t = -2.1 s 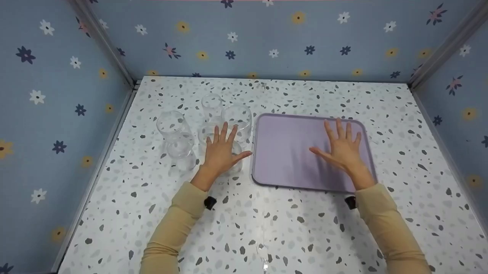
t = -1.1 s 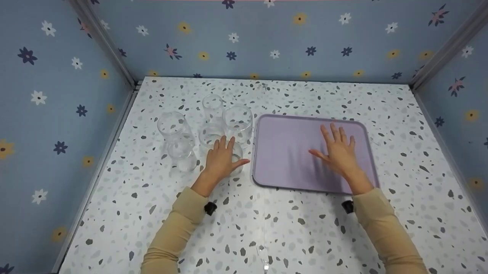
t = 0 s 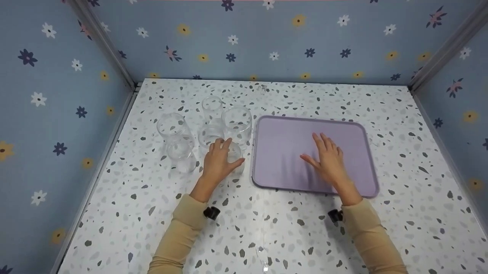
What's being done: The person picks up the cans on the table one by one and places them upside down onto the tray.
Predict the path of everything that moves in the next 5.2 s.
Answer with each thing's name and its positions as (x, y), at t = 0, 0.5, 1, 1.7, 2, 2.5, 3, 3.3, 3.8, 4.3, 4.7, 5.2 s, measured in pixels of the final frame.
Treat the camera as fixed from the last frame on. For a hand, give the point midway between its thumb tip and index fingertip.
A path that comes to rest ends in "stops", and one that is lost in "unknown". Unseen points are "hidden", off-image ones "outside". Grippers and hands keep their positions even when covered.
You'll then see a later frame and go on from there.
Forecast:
medium clear plastic jar: (232, 158) (241, 155) (252, 153) (265, 156) (267, 157) (271, 158) (273, 157) (274, 157) (279, 156) (294, 153) (304, 148) (313, 144)
left hand: (233, 145) (237, 143) (241, 141) (246, 143) (247, 144) (252, 144) (253, 143) (254, 143) (250, 138) (245, 132) (241, 123) (239, 115)
right hand: (302, 142) (296, 143) (289, 143) (281, 147) (279, 148) (278, 149) (279, 148) (280, 147) (285, 146) (292, 142) (300, 137) (308, 130)

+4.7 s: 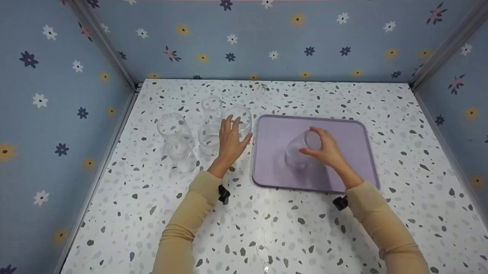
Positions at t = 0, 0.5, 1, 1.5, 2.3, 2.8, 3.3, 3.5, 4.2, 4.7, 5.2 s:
medium clear plastic jar: (303, 147) (313, 142) (322, 136) (331, 132) (343, 128) (347, 129) (349, 130) (350, 130) (350, 129) (354, 129) (354, 129)
left hand: (240, 123) (239, 114) (239, 108) (240, 107) (240, 108) (240, 109) (240, 109) (240, 110) (240, 109) (241, 109) (245, 109)
right hand: (300, 136) (308, 128) (317, 122) (326, 116) (337, 112) (341, 113) (343, 115) (344, 116) (344, 116) (343, 114) (329, 111)

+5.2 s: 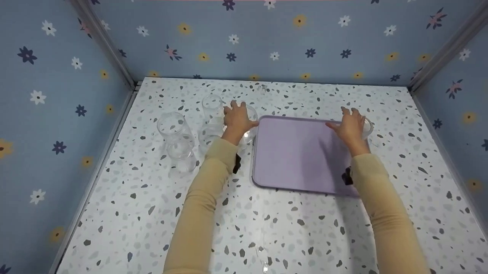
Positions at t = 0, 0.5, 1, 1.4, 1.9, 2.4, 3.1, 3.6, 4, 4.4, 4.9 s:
large wide clear plastic jar: (243, 123) (243, 121) (252, 121) (262, 122) (270, 124) (278, 128) (282, 133) (282, 134) (282, 135) (286, 136) (298, 137)
left hand: (246, 109) (244, 108) (249, 107) (252, 108) (255, 110) (258, 113) (259, 119) (259, 120) (257, 124) (251, 129) (238, 129)
right hand: (330, 113) (317, 111) (307, 116) (299, 118) (294, 118) (295, 121) stops

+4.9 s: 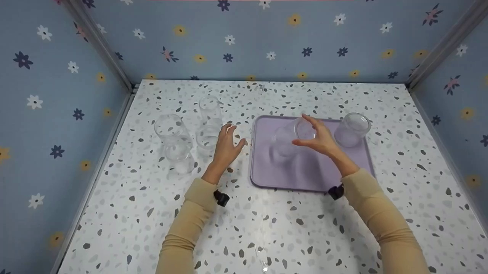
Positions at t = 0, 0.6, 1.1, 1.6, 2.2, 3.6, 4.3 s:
large wide clear plastic jar: (295, 136) (296, 134) (301, 130) (307, 128) (310, 126) stops
left hand: (235, 129) (223, 129) (216, 127) (213, 127) (211, 127) (211, 128) (215, 130)
right hand: (291, 124) (291, 120) (296, 117) (301, 114) (301, 113) (299, 111) (298, 107)

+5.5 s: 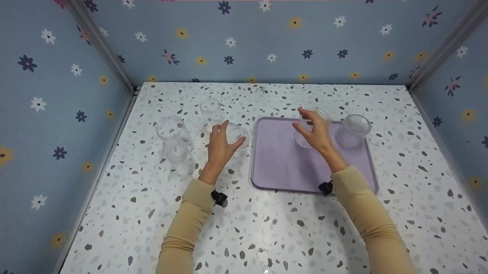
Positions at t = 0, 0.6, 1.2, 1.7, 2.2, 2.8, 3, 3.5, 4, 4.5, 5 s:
short clear plastic jar: (236, 137) (248, 135) (256, 137) (262, 139) (264, 141) (264, 140) (263, 139) (264, 139) (270, 136) stops
left hand: (231, 125) (239, 122) (243, 123) (246, 124) (247, 127) (247, 127) (245, 126) (237, 129) (224, 136) (205, 137) (189, 140)
right hand: (290, 113) (281, 119) (273, 125) (269, 128) (265, 131) (264, 130) (265, 129) (264, 128) (264, 129) (265, 127) (264, 124)

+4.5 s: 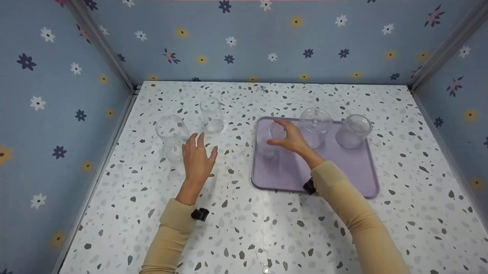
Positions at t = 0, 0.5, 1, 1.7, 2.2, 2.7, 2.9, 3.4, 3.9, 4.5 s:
tall clear plastic jar: (179, 155) (179, 155) (179, 155) (179, 155) (179, 155) (178, 156) (178, 157) (178, 157) (179, 156) (190, 154)
left hand: (204, 137) (189, 139) (184, 142) (180, 142) (179, 142) (178, 144) (178, 144) (178, 144) (180, 145) (191, 142)

